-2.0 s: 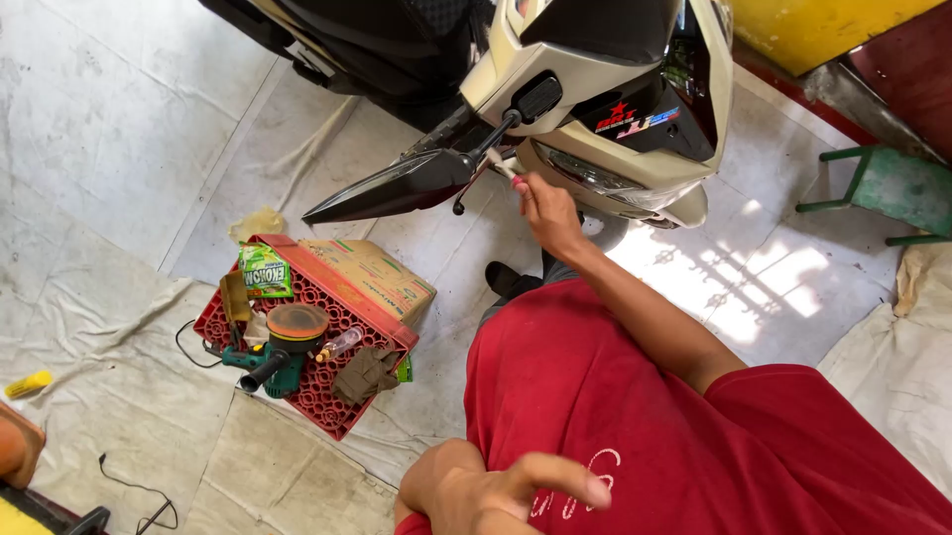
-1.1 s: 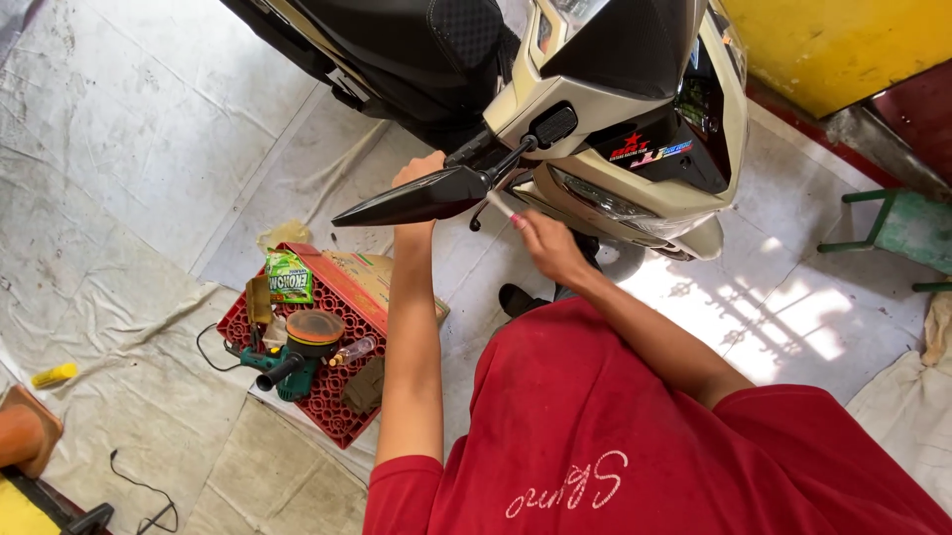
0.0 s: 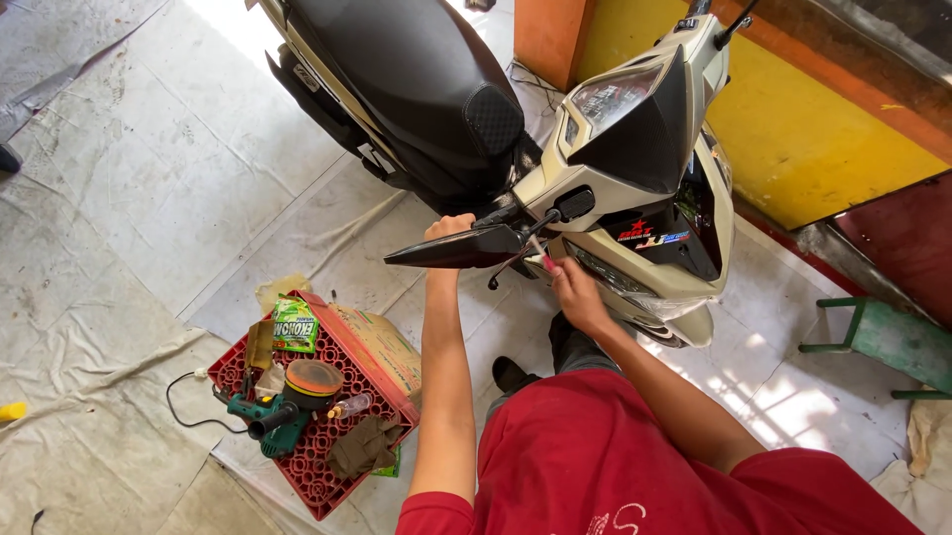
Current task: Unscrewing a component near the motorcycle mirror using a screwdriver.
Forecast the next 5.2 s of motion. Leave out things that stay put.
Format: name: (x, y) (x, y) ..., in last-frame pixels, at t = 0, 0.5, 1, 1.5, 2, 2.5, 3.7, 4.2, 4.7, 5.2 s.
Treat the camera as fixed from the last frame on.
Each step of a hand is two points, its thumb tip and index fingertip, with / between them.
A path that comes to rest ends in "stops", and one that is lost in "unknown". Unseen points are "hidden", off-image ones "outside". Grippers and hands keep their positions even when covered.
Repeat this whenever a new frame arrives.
pink and white toothbrush: (546, 260) (535, 268) (516, 277) (554, 248) (559, 251) (560, 256) (533, 268) (552, 251) (564, 246) (564, 244)
left hand: (475, 223)/(469, 227) (477, 223)/(469, 227) (476, 216)/(467, 221) (495, 234)/(480, 225) (498, 230)/(485, 219) (498, 222)/(488, 213) (496, 204)/(486, 205) stops
right hand: (554, 267)/(547, 267) (546, 275)/(540, 280) (530, 283)/(532, 284) (570, 267)/(566, 262) (576, 258)/(584, 261) (568, 264)/(575, 268) (542, 275)/(547, 279) (554, 265)/(555, 273) (568, 255)/(564, 266) (571, 250)/(565, 261)

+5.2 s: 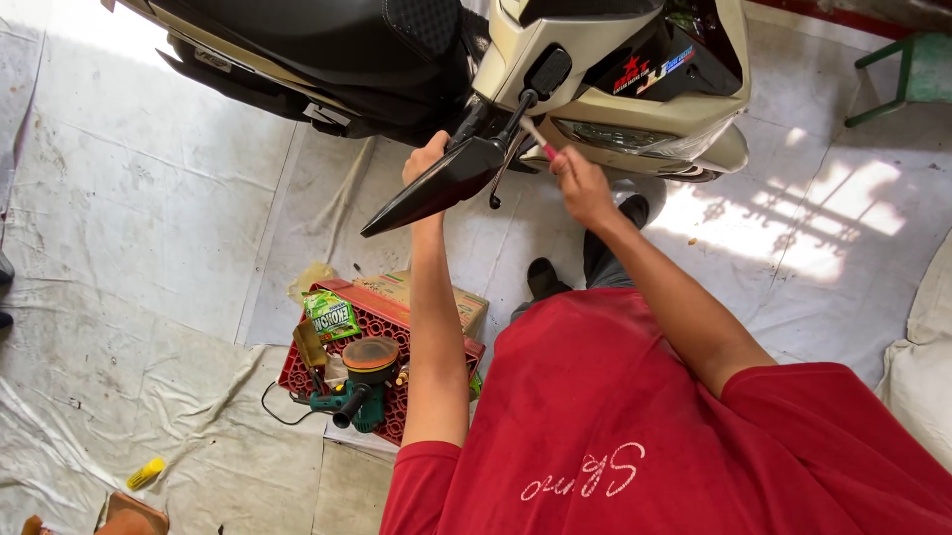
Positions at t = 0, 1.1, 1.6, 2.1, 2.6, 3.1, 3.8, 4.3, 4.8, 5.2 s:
pink and white toothbrush: (546, 147) (531, 187) (546, 155) (540, 163) (525, 194) (523, 198) (521, 198) (523, 190) (537, 164) (532, 177)
right hand: (556, 152)/(555, 166) (543, 196)/(549, 203) (558, 170)/(562, 181) (553, 167)/(556, 180) (538, 203)/(543, 209) (535, 206)/(540, 209) (537, 207)/(538, 205) (537, 195)/(537, 193) (554, 171)/(553, 176) (547, 183)/(551, 191)

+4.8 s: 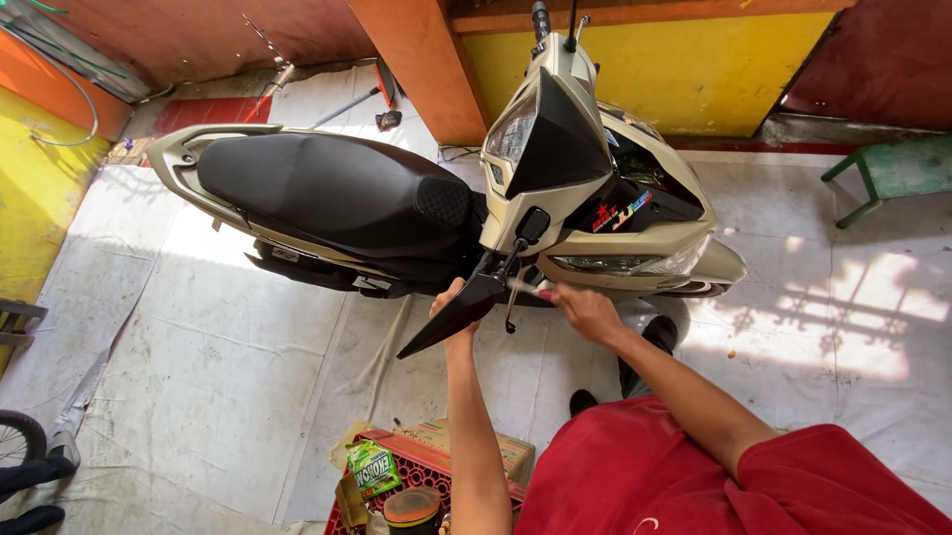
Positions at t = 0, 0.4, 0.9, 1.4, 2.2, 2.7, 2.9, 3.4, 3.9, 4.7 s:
pink and white toothbrush: (540, 293) (539, 303) (545, 287) (541, 294) (537, 316) (539, 320) (549, 280) (544, 297) (539, 319) (537, 302)
left hand: (478, 288)/(465, 294) (475, 289)/(465, 294) (484, 292)/(472, 286) (495, 285)/(480, 301) (494, 283)/(480, 287) (485, 283)/(483, 282) (481, 284)/(483, 282) (490, 287)/(483, 291) stops
right hand: (555, 296)/(556, 300) (551, 306)/(558, 313) (557, 292)/(562, 293) (556, 302)/(554, 307) (548, 320)/(554, 326) (553, 322)/(558, 326) (562, 288)/(566, 295) (559, 305)/(560, 312) (549, 324)/(554, 323) (548, 309)/(549, 312)

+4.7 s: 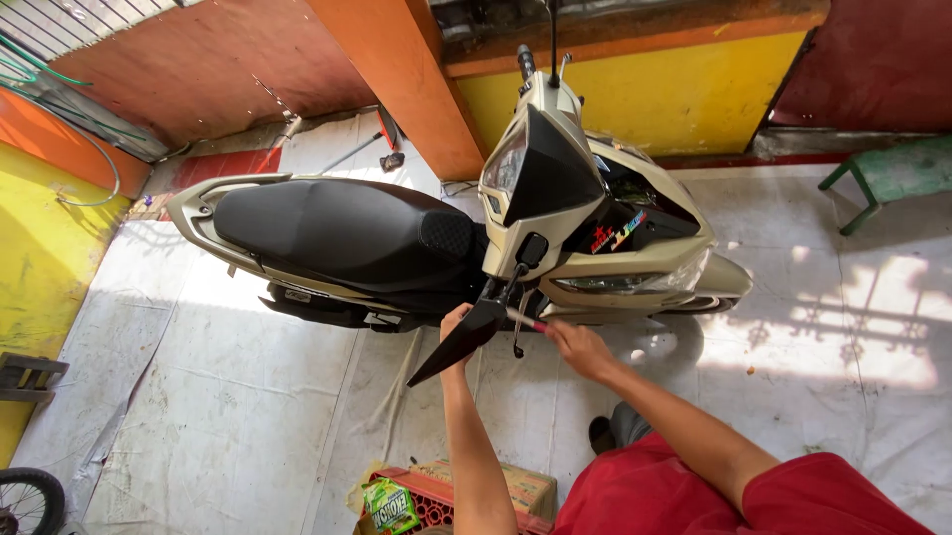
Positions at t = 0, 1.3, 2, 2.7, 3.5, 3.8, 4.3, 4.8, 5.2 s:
pink and white toothbrush: (537, 325) (545, 330) (536, 324) (531, 316) (538, 306) (537, 311) (540, 319) (532, 345) (532, 352)
left hand: (481, 314)/(480, 315) (472, 315)/(463, 329) (471, 319)/(466, 342) (461, 296)/(470, 339) stops
right hand: (548, 331)/(550, 335) (556, 332)/(558, 335) (550, 325)/(555, 328) (544, 318)/(553, 322) (552, 308)/(559, 314) (553, 313)/(559, 323) (553, 321)/(560, 328) (545, 349)/(552, 354) (545, 354)/(557, 357)

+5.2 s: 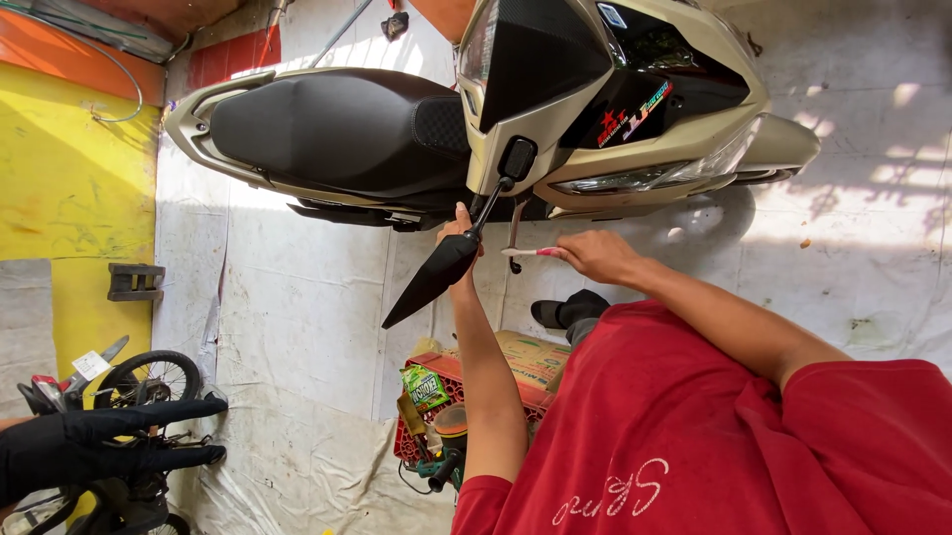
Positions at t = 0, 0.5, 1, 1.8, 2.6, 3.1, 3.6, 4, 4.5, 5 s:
pink and white toothbrush: (538, 251) (541, 237) (547, 208) (559, 191) (560, 193) (548, 225) (540, 250) (540, 249) (543, 214) (551, 197)
left hand: (458, 203)/(477, 245) (459, 201)/(475, 243) (457, 195)/(471, 234) (466, 192)/(481, 223) (466, 190)/(481, 225) (465, 192)/(476, 226) (460, 193)/(477, 235) (461, 194)/(481, 237) stops
right hand: (552, 253)/(567, 253) (556, 237)/(566, 238) (564, 210)/(567, 219) (579, 196)/(580, 202) (577, 197)/(584, 207) (568, 229)/(572, 233) (558, 249)/(566, 252) (560, 248)/(567, 253) (561, 216)/(570, 226) (567, 202)/(568, 210)

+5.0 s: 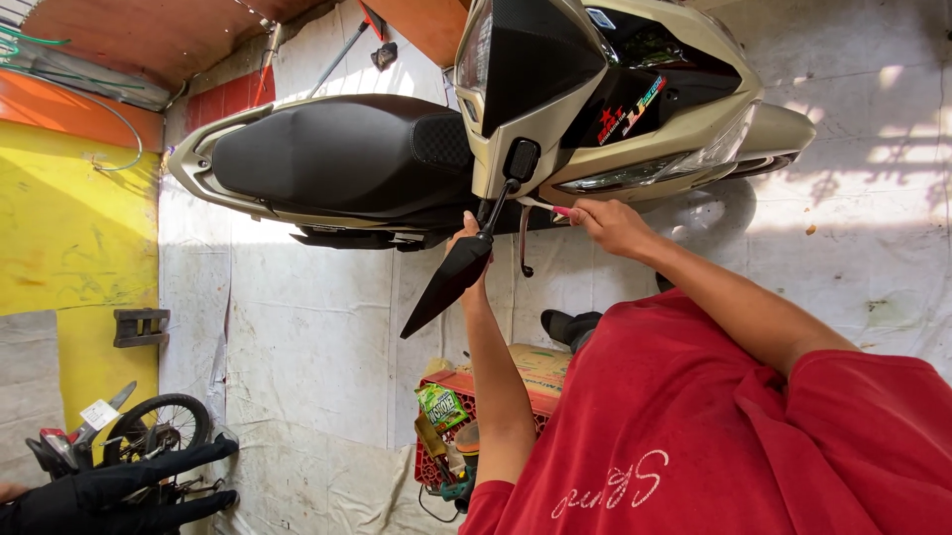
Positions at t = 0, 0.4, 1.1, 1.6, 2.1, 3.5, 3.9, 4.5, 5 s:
pink and white toothbrush: (555, 210) (556, 209) (550, 250) (551, 211) (551, 212) (546, 249) (548, 245) (554, 217) (552, 214)
right hand: (571, 213)/(573, 222) (573, 212)/(574, 221) (568, 248)/(575, 257) (568, 215)/(577, 230) (567, 218)/(571, 230) (566, 250)/(567, 255) (568, 246)/(567, 253) (572, 222)/(572, 231) (568, 216)/(571, 220)

